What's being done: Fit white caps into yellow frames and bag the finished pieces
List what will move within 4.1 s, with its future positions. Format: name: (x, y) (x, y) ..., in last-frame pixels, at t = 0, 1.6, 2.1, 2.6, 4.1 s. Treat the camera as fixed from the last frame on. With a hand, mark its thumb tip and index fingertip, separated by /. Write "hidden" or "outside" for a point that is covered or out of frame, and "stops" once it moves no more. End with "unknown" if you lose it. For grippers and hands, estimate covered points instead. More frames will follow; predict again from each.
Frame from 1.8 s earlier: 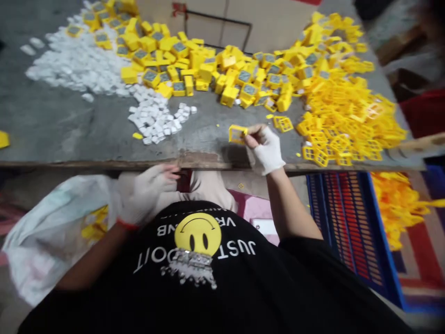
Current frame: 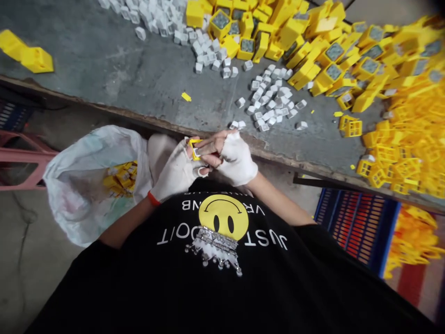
yellow four-slot frame: (195, 149) hidden (187, 150) (210, 150) (217, 152)
small white cap: hidden hidden (184, 153) (206, 153) (213, 155)
small white cap: hidden (230, 115) (230, 115) (218, 156) (221, 157)

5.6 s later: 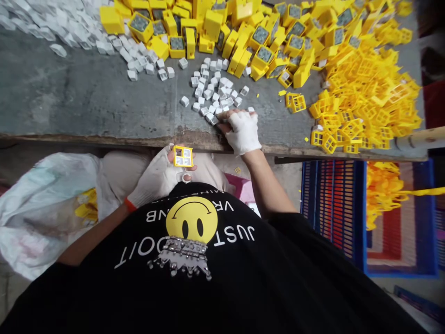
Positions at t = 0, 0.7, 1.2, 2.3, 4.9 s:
yellow four-slot frame: (183, 156) (190, 176) (197, 172) (177, 141) hidden
small white cap: (179, 161) (189, 181) (184, 169) (172, 143) hidden
small white cap: (187, 161) (195, 177) (191, 166) (182, 144) hidden
small white cap: (187, 152) (190, 171) (189, 159) (186, 134) hidden
small white cap: (215, 121) (185, 174) (181, 161) (173, 135) hidden
left hand: (177, 147)/(180, 147) (191, 158)/(200, 165) unknown
right hand: (223, 124)/(219, 118) (197, 172)/(188, 170) (206, 174)/(204, 169) (286, 55)/(300, 63) unknown

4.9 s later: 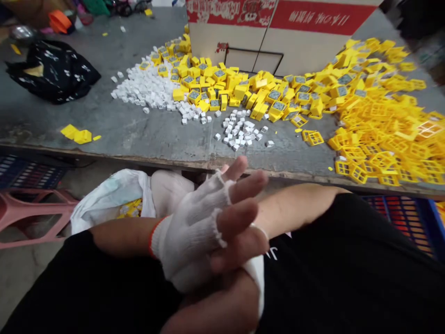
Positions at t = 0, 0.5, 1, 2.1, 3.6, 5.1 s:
yellow four-slot frame: hidden hidden (268, 149) (223, 168) (236, 157) (218, 174)
small white cap: (269, 144) (269, 144) hidden (263, 146) (242, 153) (215, 176)

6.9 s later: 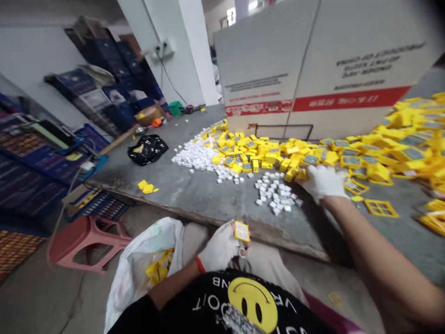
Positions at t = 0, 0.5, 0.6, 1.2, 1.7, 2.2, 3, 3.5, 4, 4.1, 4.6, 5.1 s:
yellow four-slot frame: (241, 231) (247, 229) (248, 234) (252, 237) (249, 237) (248, 237) hidden hidden hidden hidden hidden hidden
yellow four-slot frame: (380, 208) (380, 208) (380, 208) (380, 208) (380, 208) (380, 208) (380, 208) (380, 208) (370, 199) (344, 210) (270, 217) (257, 215)
yellow plastic housing: (300, 175) (320, 212) (324, 219) (264, 235) (260, 235) (255, 237) hidden hidden hidden hidden hidden hidden
small white cap: (238, 226) (246, 225) (248, 230) hidden hidden hidden hidden hidden hidden hidden hidden hidden
small white cap: hidden hidden hidden hidden hidden hidden hidden hidden hidden hidden (300, 200) (284, 218)
left hand: (238, 221)/(241, 224) (246, 225)/(247, 225) (248, 225)/(249, 225) (255, 228)/(256, 228) (250, 228)/(249, 228) (255, 238)/(253, 225) unknown
right hand: (287, 173)/(299, 176) (335, 226)/(324, 212) (347, 224)/(333, 206) (262, 249)/(256, 220) (256, 249)/(252, 221) (248, 249)/(247, 225) unknown

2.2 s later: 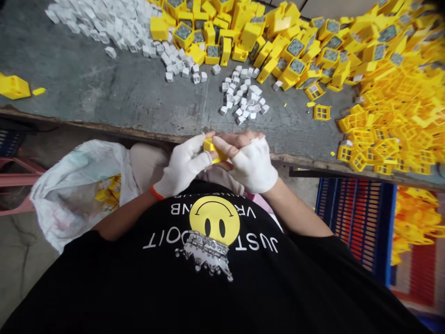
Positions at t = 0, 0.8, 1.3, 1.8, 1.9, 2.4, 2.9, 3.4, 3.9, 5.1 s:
yellow four-slot frame: (322, 112) (322, 112) (322, 112) (316, 105) (300, 114) (239, 124) (223, 123) (220, 131) (215, 128) (221, 138)
small white cap: hidden hidden hidden hidden hidden (260, 110) (246, 127) (223, 144) (212, 135) (215, 144)

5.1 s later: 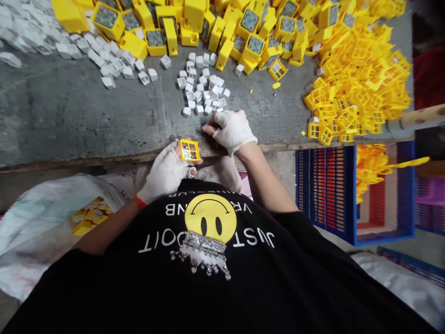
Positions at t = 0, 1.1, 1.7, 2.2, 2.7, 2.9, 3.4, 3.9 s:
yellow four-slot frame: (190, 150) (196, 155) (180, 150) (189, 156) (194, 164) (197, 161) (194, 155) (190, 161)
small white cap: (186, 155) (191, 158) (185, 153) (193, 156) (195, 162) (191, 163) (188, 156) hidden
small white cap: (211, 121) (198, 146) (190, 141) (197, 144) (201, 150) (201, 153) (194, 144) hidden
small white cap: hidden (210, 114) (208, 129) (200, 153) (203, 163) (201, 163) (197, 154) hidden
left hand: (184, 141)/(189, 142) (192, 146)/(193, 146) (180, 138)/(185, 137) (189, 144)/(190, 138) (194, 150)/(195, 147) (192, 146)/(196, 148) (186, 143)/(188, 137) (192, 149)/(194, 143)
right hand: (204, 128)/(208, 129) (209, 141)/(204, 134) (205, 131)/(202, 131) (200, 162)/(194, 155) (201, 151)/(199, 149) (202, 160)/(200, 158) (215, 114)/(219, 108) unknown

